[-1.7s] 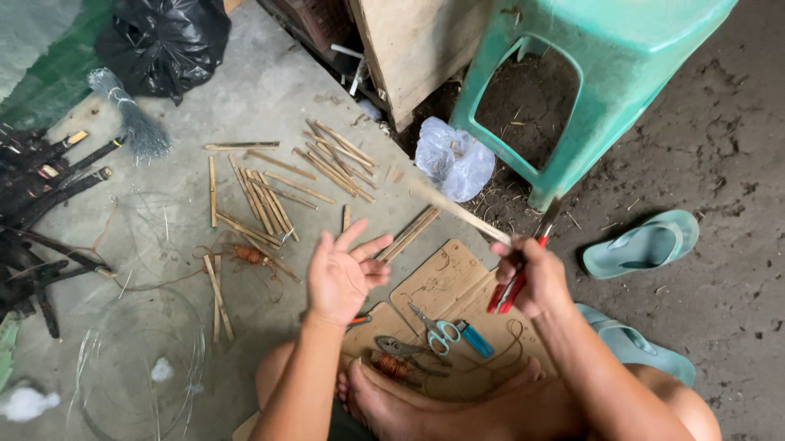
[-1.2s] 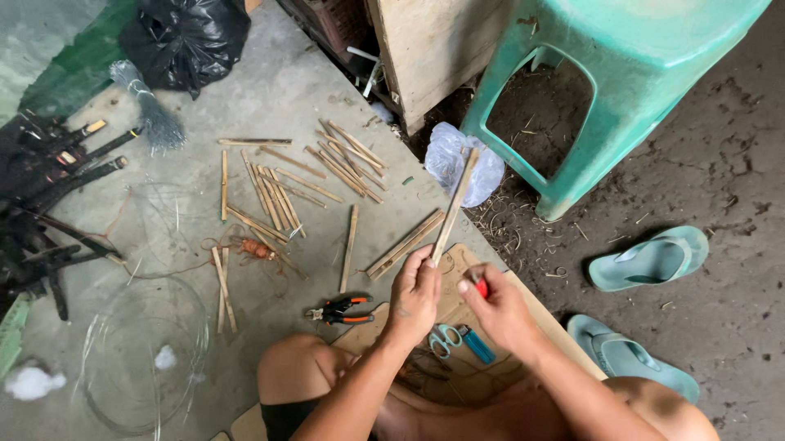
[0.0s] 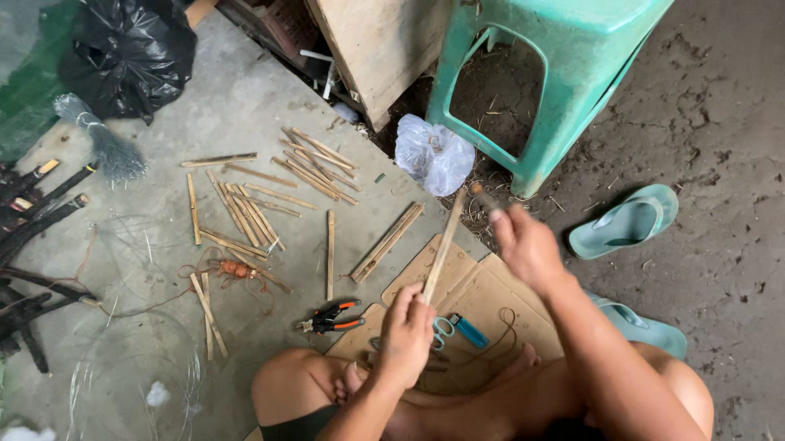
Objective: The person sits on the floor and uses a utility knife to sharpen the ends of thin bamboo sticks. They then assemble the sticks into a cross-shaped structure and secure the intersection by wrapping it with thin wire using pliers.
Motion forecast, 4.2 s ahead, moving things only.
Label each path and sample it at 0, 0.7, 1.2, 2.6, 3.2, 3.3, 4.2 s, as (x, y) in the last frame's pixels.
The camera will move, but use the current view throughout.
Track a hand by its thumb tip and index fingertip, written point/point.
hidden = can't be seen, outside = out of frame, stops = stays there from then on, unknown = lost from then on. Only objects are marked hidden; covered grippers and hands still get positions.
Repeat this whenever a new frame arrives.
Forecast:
red utility knife: (493, 211) (476, 241) (457, 277) (458, 255) (451, 284) (443, 292) (515, 208)
flat bamboo stick: (442, 251) (450, 260) (440, 252) (435, 257) (433, 238) (432, 239) (464, 282)
left hand: (425, 300)/(435, 292) (433, 307)/(446, 300) (420, 302)/(431, 292) (419, 309)/(425, 297) (414, 286)/(427, 272) (417, 287)/(432, 272) (426, 318)/(447, 302)
right hand: (492, 216)/(505, 227) (469, 243)/(488, 246) (448, 283)/(460, 275) (455, 260)/(474, 261) (446, 285)/(460, 283) (435, 297)/(453, 293) (514, 207)/(526, 220)

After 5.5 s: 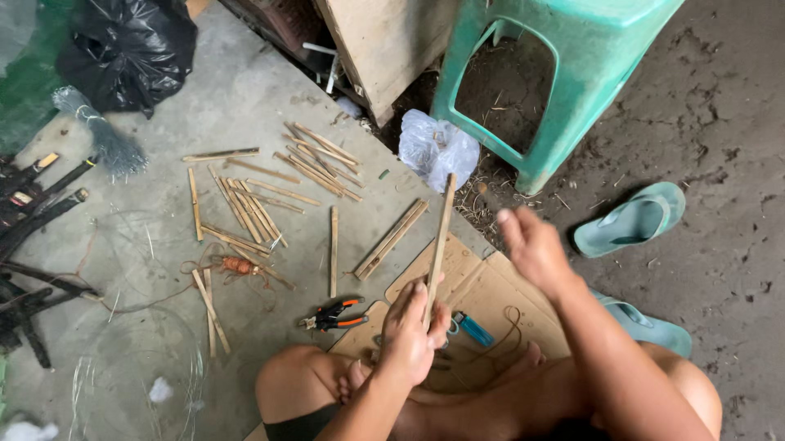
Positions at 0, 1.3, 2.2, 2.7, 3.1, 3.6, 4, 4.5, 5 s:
red utility knife: (503, 220) (524, 202) (532, 199) (464, 262) (509, 243) (465, 270) (460, 269) (467, 271) (515, 209)
flat bamboo stick: (438, 251) (459, 266) (446, 263) (441, 258) (477, 270) (441, 249) (439, 256) (430, 256) (482, 302)
left hand: (421, 286)/(442, 280) (435, 310)/(448, 300) (425, 304)/(439, 290) (427, 296)/(437, 278) (448, 307)/(468, 295) (424, 286)/(440, 270) (425, 298)/(439, 278) (417, 294)/(432, 273) (445, 345)/(462, 331)
right hand: (503, 216)/(516, 234) (518, 198)/(520, 216) (530, 192)/(530, 214) (459, 264)/(476, 265) (511, 222)/(494, 230) (459, 280)/(472, 269) (453, 272)/(467, 269) (465, 275)/(476, 274) (514, 207)/(525, 223)

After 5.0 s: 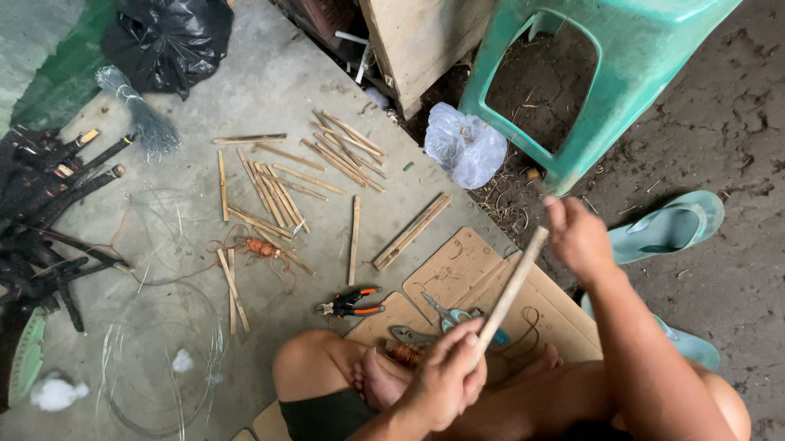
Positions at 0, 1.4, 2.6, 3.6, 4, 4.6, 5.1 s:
red utility knife: (549, 202) (543, 262) (418, 292) (333, 359) (340, 349) stops
flat bamboo stick: (509, 294) (431, 235) (436, 254) (537, 282) hidden hidden hidden
left hand: (467, 333)/(485, 321) (408, 257)/(400, 253) (366, 313)/(356, 293) (315, 354)/(302, 352) (318, 425)/(307, 417) outside outside
right hand: (549, 200)/(559, 217) (523, 261)/(536, 260) (433, 256)/(429, 260) (534, 272)/(542, 280) (427, 346)/(435, 359) (433, 385)/(428, 405) (417, 386)/(409, 410)

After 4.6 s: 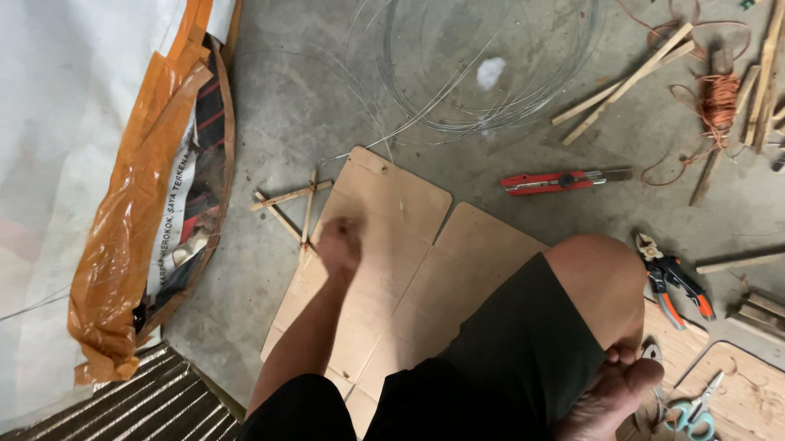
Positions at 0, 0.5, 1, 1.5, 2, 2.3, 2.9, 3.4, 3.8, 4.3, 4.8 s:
flat bamboo stick: hidden hidden hidden (694, 209) (704, 199) (685, 210) (620, 261) (599, 257) (591, 253) (589, 248) (596, 247)
tied bamboo frame with wire: (294, 211) (302, 200) (444, 201) (702, 211) (698, 218) (692, 220) (641, 261) (626, 261) (624, 258) (627, 258) (632, 255)
left hand: (350, 224)/(346, 217) (322, 187)/(317, 187) (449, 167)/(455, 177) (750, 257)/(757, 240) (737, 274)/(753, 253) (715, 280)/(728, 263) (667, 309)/(677, 296) (656, 309)/(657, 298) (654, 306)/(653, 294) stops
right hand: (658, 374)/(618, 362) (669, 371)/(621, 358) outside (774, 279)/outside (767, 292)/(770, 289) (747, 302)/(754, 292) (676, 326)/(677, 309) (671, 340)/(671, 313) (668, 327)/(670, 313) (664, 323)/(663, 310) (657, 315)/(667, 286)

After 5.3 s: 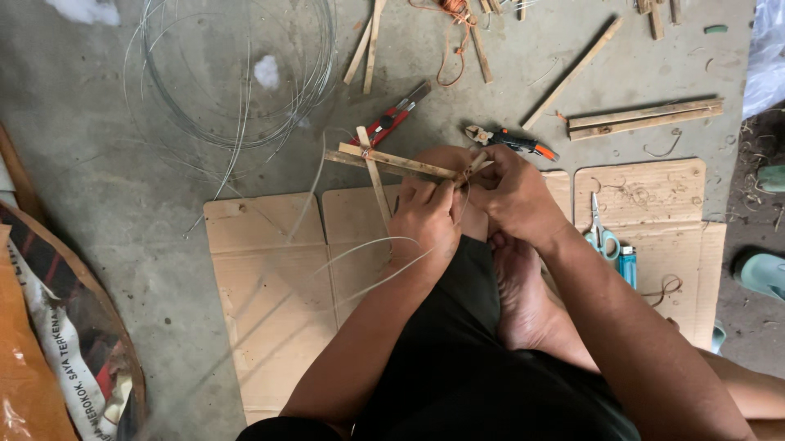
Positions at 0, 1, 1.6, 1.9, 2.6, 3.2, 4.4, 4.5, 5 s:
flat bamboo stick: (395, 168) (416, 168) (443, 152) (489, 145) (553, 222) (628, 230) (603, 110) (606, 109) (621, 159)
tied bamboo frame with wire: (402, 165) (409, 165) (261, 168) (227, 222) (270, 212) stops
flat bamboo stick with dark mark: (645, 123) (645, 123) (645, 123) (645, 123) (645, 123) (645, 123) (624, 116) (628, 118) (635, 170)
left hand: (457, 193)/(451, 182) (466, 195)/(458, 185) (273, 177)/(271, 164) (248, 215)/(243, 213) (542, 222)/(543, 207) (633, 239)/(619, 232) (603, 115)/(591, 128) (601, 114)/(589, 127) (651, 145)/(635, 152)
right hand: (468, 188)/(474, 161) (477, 192)/(509, 152) (520, 182)/(543, 145) (579, 180)/(604, 144) (578, 236)/(606, 191) (631, 248)/(660, 208) (642, 108)/(637, 123) (647, 110)/(644, 124) (645, 192)/(639, 179)

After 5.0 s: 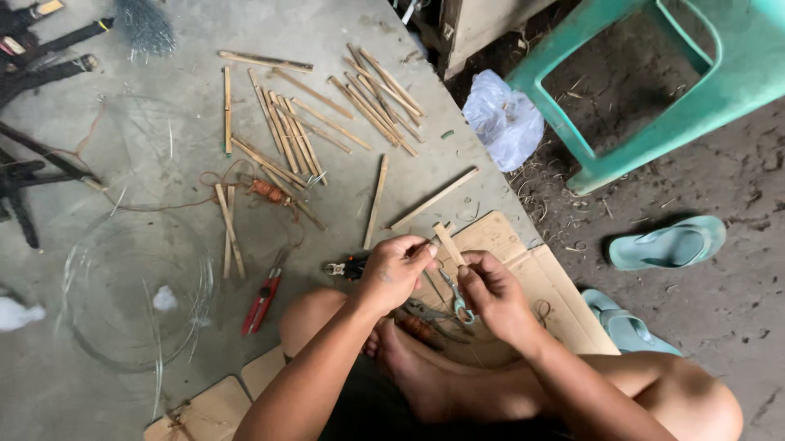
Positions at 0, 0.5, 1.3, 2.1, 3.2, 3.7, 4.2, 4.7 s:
flat bamboo stick: (427, 263) (441, 250) (445, 256) (430, 276) stops
flat bamboo stick with dark mark: (457, 257) (455, 259) (454, 262) (446, 313) (453, 298) (454, 295) (454, 290) (443, 304)
left hand: (433, 249)/(435, 254) (448, 256)/(449, 257) (453, 262)/(453, 262) (458, 287)/(446, 282) (450, 264)/(448, 268) (450, 259)/(449, 262) (449, 252)/(449, 254) (456, 276)/(447, 280)
right hand: (462, 271)/(456, 265) (466, 276)/(456, 268) (464, 278)/(452, 267) (464, 284)/(457, 272) (451, 290)/(447, 291) (454, 284)/(450, 285) (454, 277)/(451, 279) (480, 269)/(470, 260)

